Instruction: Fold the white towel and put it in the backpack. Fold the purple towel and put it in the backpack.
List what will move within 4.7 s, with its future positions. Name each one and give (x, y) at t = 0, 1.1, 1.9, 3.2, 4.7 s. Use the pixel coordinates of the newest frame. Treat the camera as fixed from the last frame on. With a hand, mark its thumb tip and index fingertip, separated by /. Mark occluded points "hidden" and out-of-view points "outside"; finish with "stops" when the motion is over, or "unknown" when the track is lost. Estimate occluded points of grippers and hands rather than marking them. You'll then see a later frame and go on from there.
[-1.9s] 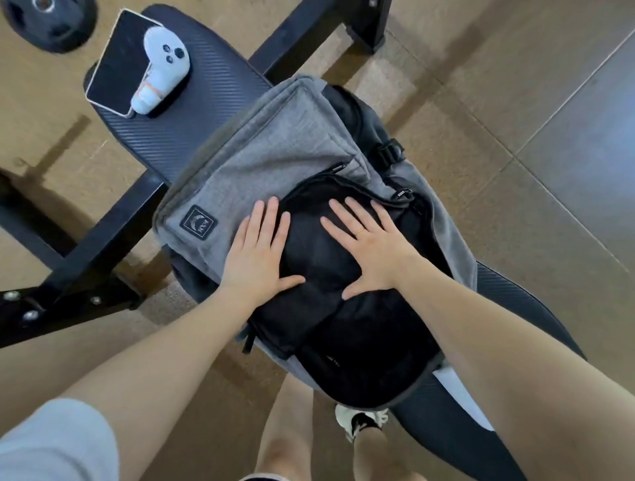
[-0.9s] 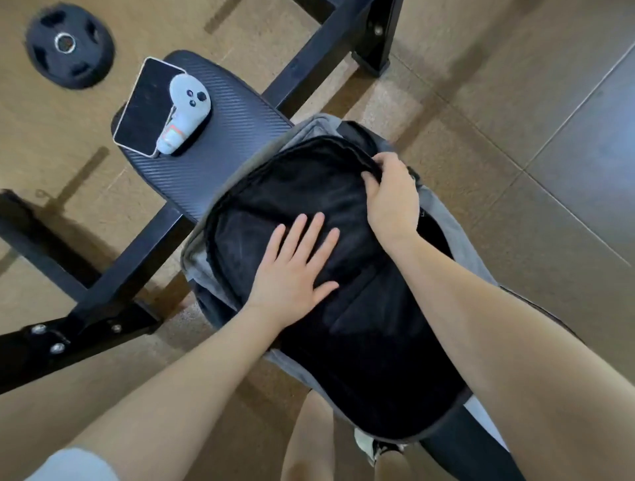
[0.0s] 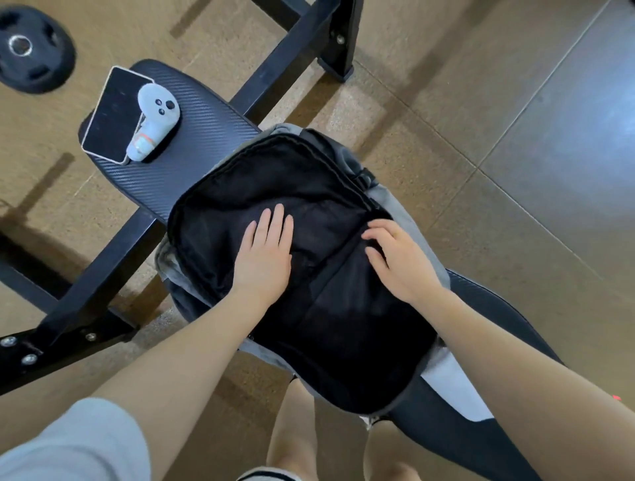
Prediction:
gray and black backpack: (303, 268) (327, 281) (295, 256) (296, 248) (236, 187)
folded white towel: (456, 387) (484, 386) (370, 287) hidden hidden
gray towel: hidden (601, 445) (601, 445) hidden (592, 435)
left hand: (291, 250)/(288, 210) (375, 340)/(378, 310) (304, 260)/(306, 234) (309, 234)/(310, 222) outside
right hand: (369, 244)/(364, 233) (481, 386)/(488, 357) (371, 266)/(381, 265) (338, 214)/(334, 208) outside

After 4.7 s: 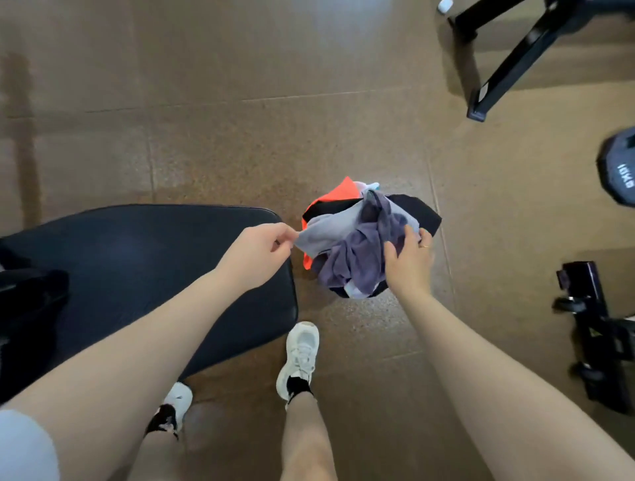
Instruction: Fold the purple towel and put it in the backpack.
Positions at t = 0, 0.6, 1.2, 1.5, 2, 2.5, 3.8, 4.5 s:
purple towel: (362, 253) (405, 224) hidden hidden hidden (86, 343) (158, 331) (179, 307)
gray towel: (330, 228) (320, 231) (368, 231) stops
left hand: (285, 240)/(297, 236) (293, 245)/(308, 236) outside outside outside outside (143, 285)/(132, 235) (189, 236)/(148, 207)
right hand: (386, 245)/(400, 233) (409, 223)/(407, 221) outside (80, 393)/(65, 369) (143, 404)/(158, 417) (171, 250)/(170, 255) (204, 261)/(208, 259) (272, 238)/(268, 236)

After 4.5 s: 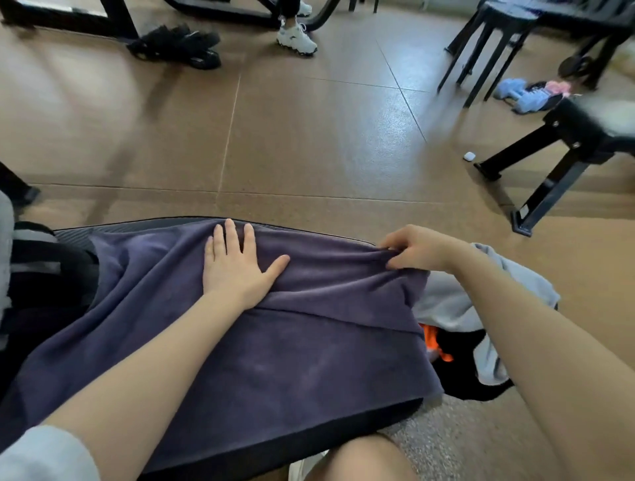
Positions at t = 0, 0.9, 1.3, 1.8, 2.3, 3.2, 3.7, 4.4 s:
purple towel: (268, 332) (254, 327) (227, 350) (159, 341) (137, 384) (258, 345) (255, 345) (259, 305)
left hand: (285, 254)/(246, 218) (73, 427)/(55, 400) (21, 418)/outside outside outside (212, 250)/(222, 234) (197, 240)/(185, 234) (174, 213)/(154, 183)
right hand: (387, 266)/(379, 266) (108, 346)/(103, 342) (134, 275)/(138, 279) (117, 212)/(113, 211) (46, 176)/(49, 188) (344, 252)/(343, 245) (346, 237)/(347, 243) (334, 205)/(343, 190)

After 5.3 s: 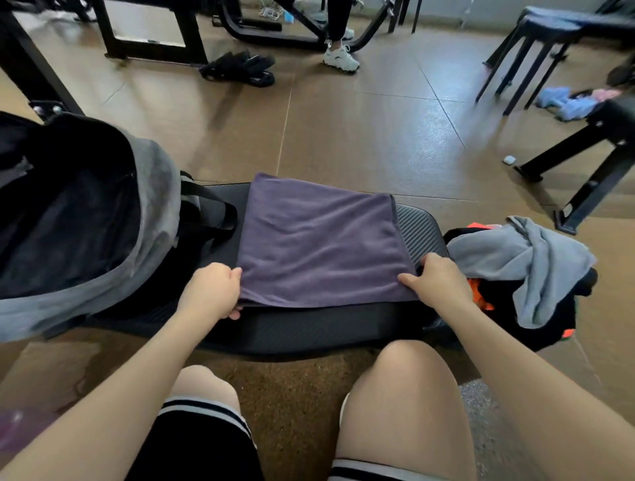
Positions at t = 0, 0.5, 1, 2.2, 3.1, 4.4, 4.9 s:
purple towel: (322, 246) (324, 251) (324, 275) (323, 275) (329, 261) (321, 274) (328, 257)
left hand: (233, 264)/(233, 290) (255, 290)/(238, 277) (284, 235)/(272, 212) (264, 184)/(255, 178) (311, 254)/(298, 215) (307, 219)/(294, 195) (322, 241)/(314, 221)
right hand: (400, 274)/(425, 265) (417, 289)/(428, 307) (391, 226)/(394, 226) (382, 191)/(381, 198) (393, 247)/(412, 246) (332, 222)/(332, 199) (360, 260)/(358, 256)

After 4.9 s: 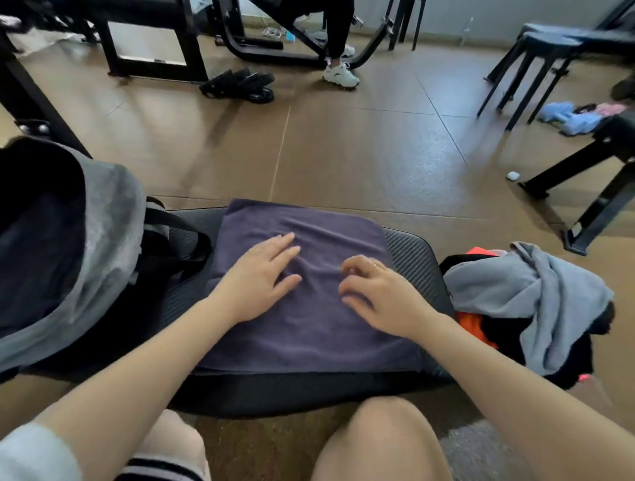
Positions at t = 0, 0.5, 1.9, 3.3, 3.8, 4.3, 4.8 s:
purple towel: (308, 293) (297, 279) (320, 285) (323, 280) (314, 277) (301, 279) (290, 279)
left hand: (300, 275)/(295, 250) (227, 353)/(240, 337) (249, 231)/(251, 231) (300, 269)/(271, 233) (357, 303)/(354, 256) (319, 234)/(335, 237) (298, 262)/(290, 233)
right hand: (342, 298)/(341, 291) (368, 346)/(354, 327) (398, 242)/(399, 248) (389, 259)/(411, 249) (383, 271)/(407, 261) (322, 267)/(336, 212) (297, 308)/(308, 245)

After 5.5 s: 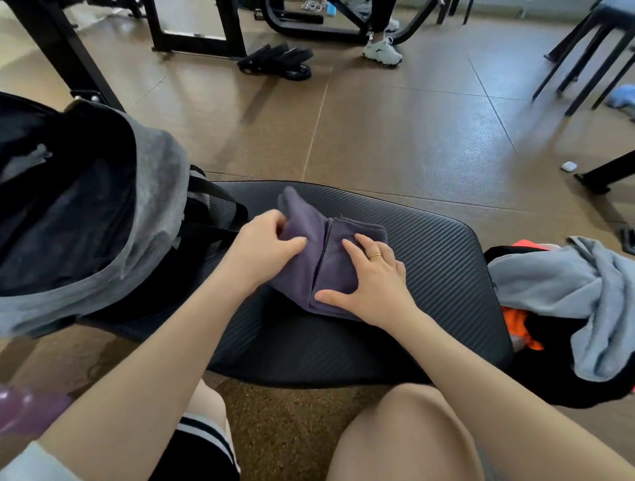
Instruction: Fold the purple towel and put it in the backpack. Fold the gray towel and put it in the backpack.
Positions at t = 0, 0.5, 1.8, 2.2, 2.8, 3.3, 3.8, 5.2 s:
gray and black backpack: (89, 213) (89, 213) (89, 213) (89, 213) (89, 213) (28, 205) (36, 214) (107, 214)
purple towel: (327, 258) (347, 261) (231, 249) (32, 209) (52, 197) outside outside hidden
left hand: (302, 237)/(291, 238) (353, 318)/(359, 271) (216, 251)/(202, 209) outside outside outside outside (356, 240)/(363, 228)
right hand: (315, 292)/(343, 232) (373, 255)/(356, 226) (237, 235)/(221, 205) (13, 186)/outside (10, 154)/(32, 167) outside (5, 244)/outside (426, 274)/(425, 273)

